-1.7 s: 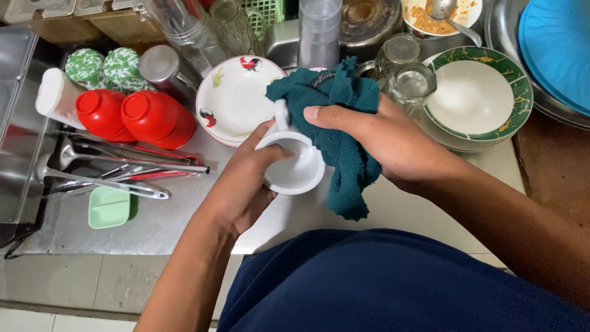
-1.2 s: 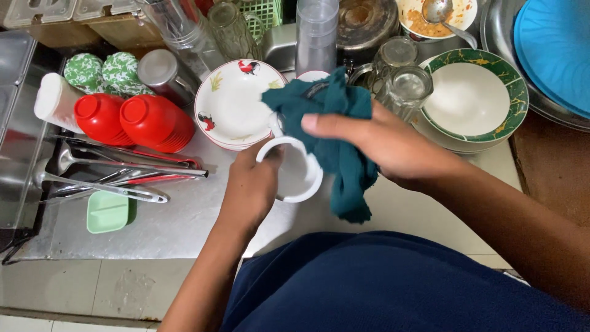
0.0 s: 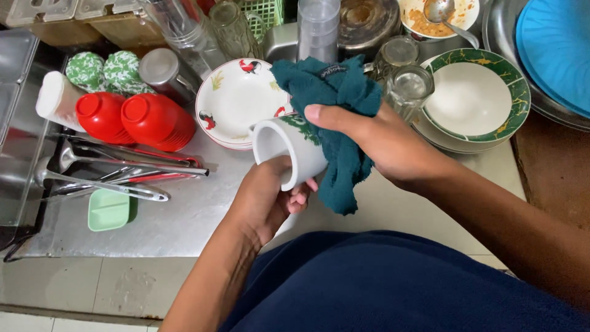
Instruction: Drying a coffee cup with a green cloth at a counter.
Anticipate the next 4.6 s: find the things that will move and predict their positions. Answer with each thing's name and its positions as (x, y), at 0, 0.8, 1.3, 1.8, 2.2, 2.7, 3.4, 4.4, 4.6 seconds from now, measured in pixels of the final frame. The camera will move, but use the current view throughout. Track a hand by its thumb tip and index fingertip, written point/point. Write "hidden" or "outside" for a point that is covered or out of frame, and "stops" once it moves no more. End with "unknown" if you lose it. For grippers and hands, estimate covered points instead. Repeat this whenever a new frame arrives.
white coffee cup with green print: (291, 150) (299, 157) (304, 188) (293, 161) (278, 150) (296, 148) (300, 189) (294, 187) (298, 174)
dark green cloth: (334, 120) (336, 134) (323, 141) (335, 130) (320, 114) (338, 121) (309, 132) (301, 131) (324, 124)
left hand: (293, 159)/(312, 167) (287, 149)/(264, 105) (286, 171)/(283, 166) (289, 149)/(302, 169) (294, 150)/(305, 177) (299, 148)/(323, 170) (295, 172)/(307, 166) (303, 170)/(308, 172) (309, 175)/(313, 175)
right hand: (314, 112)/(299, 100) (323, 119)/(302, 105) (296, 167)/(302, 152) (311, 112)/(302, 110) (292, 139)/(292, 119) (324, 110)/(304, 93) (288, 171)/(283, 139) (284, 177)/(282, 146) (300, 158)/(295, 131)

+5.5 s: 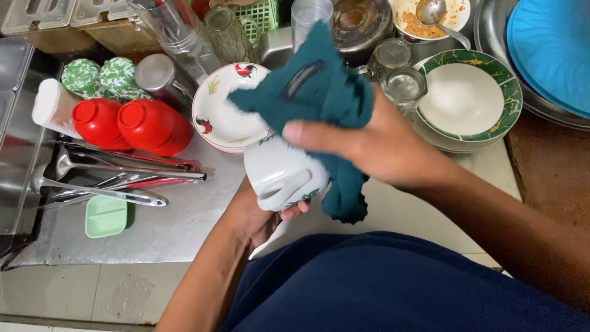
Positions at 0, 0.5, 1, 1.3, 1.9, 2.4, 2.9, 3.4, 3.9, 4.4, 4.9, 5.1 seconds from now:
white coffee cup with green print: (284, 172) (284, 156) (264, 148) (259, 158) (215, 137) (213, 140) (208, 129) (203, 135) (208, 131) (189, 122) (182, 131) (199, 129)
dark green cloth: (316, 106) (338, 105) (339, 115) (324, 116) (251, 96) (241, 90) (239, 92) (212, 67) (246, 106) (251, 131) (250, 129) (236, 125)
left hand: (300, 173)/(306, 168) (300, 159)/(310, 154) (278, 148)/(288, 141) (273, 154)/(285, 150) (227, 135)/(242, 135) (220, 142)/(240, 143) (222, 130)/(237, 133) (215, 133)/(236, 141) (215, 140)/(227, 134) (177, 103)/(192, 93) (174, 111)/(194, 98) (183, 117)/(206, 97)
right hand: (293, 136)/(283, 108) (316, 106)/(302, 82) (314, 119)/(303, 85) (299, 114)/(289, 90) (217, 99)/(225, 86) (211, 78)/(220, 67) (202, 93)/(216, 76) (175, 67)/(182, 44) (211, 87)/(222, 87) (224, 89)/(234, 105) (230, 88)/(237, 109) (212, 89)/(228, 105)

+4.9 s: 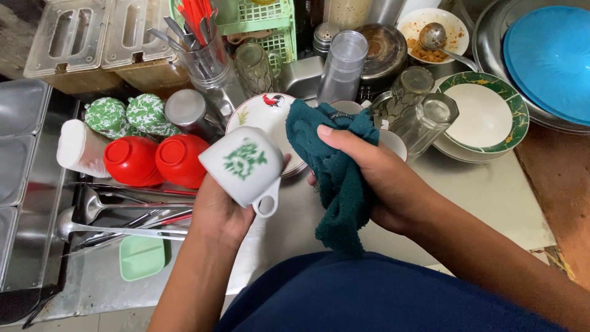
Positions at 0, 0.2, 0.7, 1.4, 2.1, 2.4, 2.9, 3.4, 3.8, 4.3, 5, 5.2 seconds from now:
white coffee cup with green print: (242, 166) (262, 164) (272, 151) (275, 170) (269, 183) (266, 182) (281, 212) (301, 191) (288, 195) (285, 188) (284, 189) (293, 189)
dark green cloth: (334, 164) (325, 162) (325, 146) (305, 140) (304, 133) (308, 136) (319, 168) (346, 165) (330, 165) (343, 190) (335, 199) (336, 211)
left hand: (237, 149)/(249, 134) (251, 154)/(264, 133) (238, 130)/(275, 123) (252, 132)/(280, 126) (245, 147)/(276, 135) (238, 146)/(274, 134) (252, 136)/(305, 153) (271, 157)/(306, 171) (270, 162)/(297, 167) (283, 153)/(307, 164) (291, 147)/(311, 159) (299, 156)/(316, 169)
right hand: (326, 131)/(309, 145) (314, 134)/(306, 142) (302, 145)/(295, 131) (281, 181)/(292, 132) (278, 158)/(270, 125) (283, 138)/(274, 107) (306, 182)/(295, 164) (327, 164)/(318, 162) (303, 188)/(299, 150) (318, 188)/(320, 173) (316, 193)/(328, 150) (315, 196)/(327, 148)

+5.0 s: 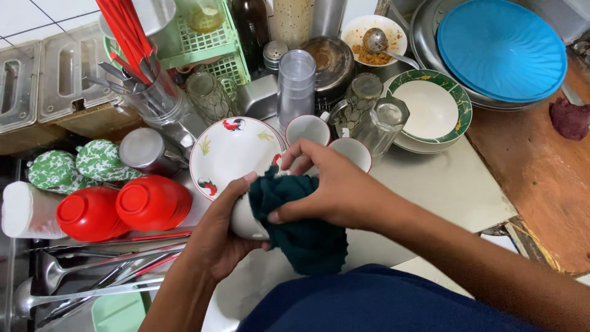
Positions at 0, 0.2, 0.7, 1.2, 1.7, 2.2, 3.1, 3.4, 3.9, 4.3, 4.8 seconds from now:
white coffee cup with green print: (248, 218) (257, 216) (250, 204) (242, 216) (248, 218) (244, 213) (242, 215) (259, 206) (256, 201) (259, 216) (236, 217)
dark green cloth: (300, 219) (303, 232) (298, 215) (283, 228) (282, 228) (267, 206) (270, 204) (283, 189) (285, 183) (280, 187) (277, 196)
left hand: (246, 175)/(271, 181) (256, 183)/(277, 190) (239, 173)/(261, 174) (236, 183)/(263, 191) (244, 185)/(265, 190) (233, 180)/(253, 176) (235, 180)/(256, 187) (249, 171)/(267, 175) (244, 169)/(261, 170) (243, 185)/(261, 185) (219, 190)/(235, 185)
right hand: (278, 219)/(284, 170) (279, 222)/(283, 169) (288, 209)/(278, 175) (282, 234)/(274, 186) (272, 225)/(282, 207) (269, 195)/(276, 203) (276, 204)/(278, 180) (294, 187)/(289, 185) (294, 211)/(275, 157) (284, 213)/(275, 173) (276, 182)/(277, 161)

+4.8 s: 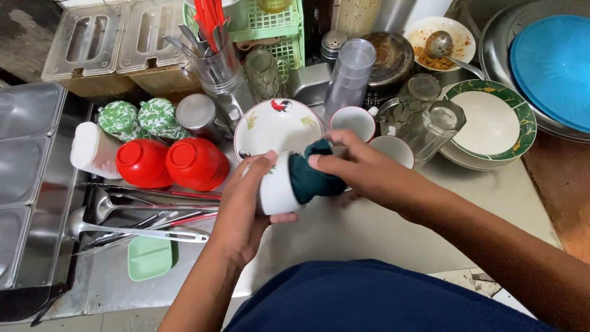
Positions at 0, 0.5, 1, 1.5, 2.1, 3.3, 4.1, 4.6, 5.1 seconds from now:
white coffee cup with green print: (275, 184) (271, 187) (262, 187) (265, 195) (256, 197) (265, 189) (261, 183) (271, 189) (288, 191)
dark green cloth: (314, 175) (307, 177) (298, 186) (301, 195) (294, 195) (302, 198) (302, 187) (305, 187) (323, 190)
left hand: (266, 155)/(279, 156) (270, 158)/(277, 158) (245, 157)/(266, 159) (262, 164)/(274, 166) (250, 169)/(263, 170) (266, 159)/(273, 163) (255, 152)/(268, 158) (268, 156)/(280, 165) (292, 166)/(292, 168)
right hand: (318, 161)/(320, 144) (289, 185)/(302, 187) (295, 208)/(278, 167) (287, 199)/(291, 184) (294, 206)/(284, 178) (290, 199)/(299, 206) (294, 179)/(293, 160) (291, 194)/(301, 180) (314, 167)/(313, 202)

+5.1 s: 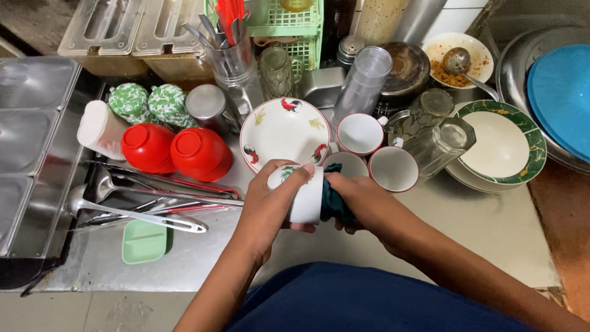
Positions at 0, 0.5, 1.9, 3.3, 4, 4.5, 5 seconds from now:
white coffee cup with green print: (301, 193) (288, 186) (286, 185) (299, 177) (296, 179) (293, 182) (289, 190)
dark green cloth: (335, 196) (321, 178) (327, 181) (337, 183) (332, 179) (332, 192) (327, 196)
left hand: (309, 168)/(306, 170) (283, 153)/(296, 161) (282, 150)/(294, 162) (297, 143)/(308, 156) (293, 147)/(304, 159) (290, 147)/(301, 157) (286, 156)/(300, 165)
right hand: (328, 171)/(323, 205) (322, 197)/(319, 157) (313, 196)/(318, 190) (322, 159)/(318, 173) (316, 180)/(318, 168) (320, 170)/(314, 172) (311, 181)/(311, 195)

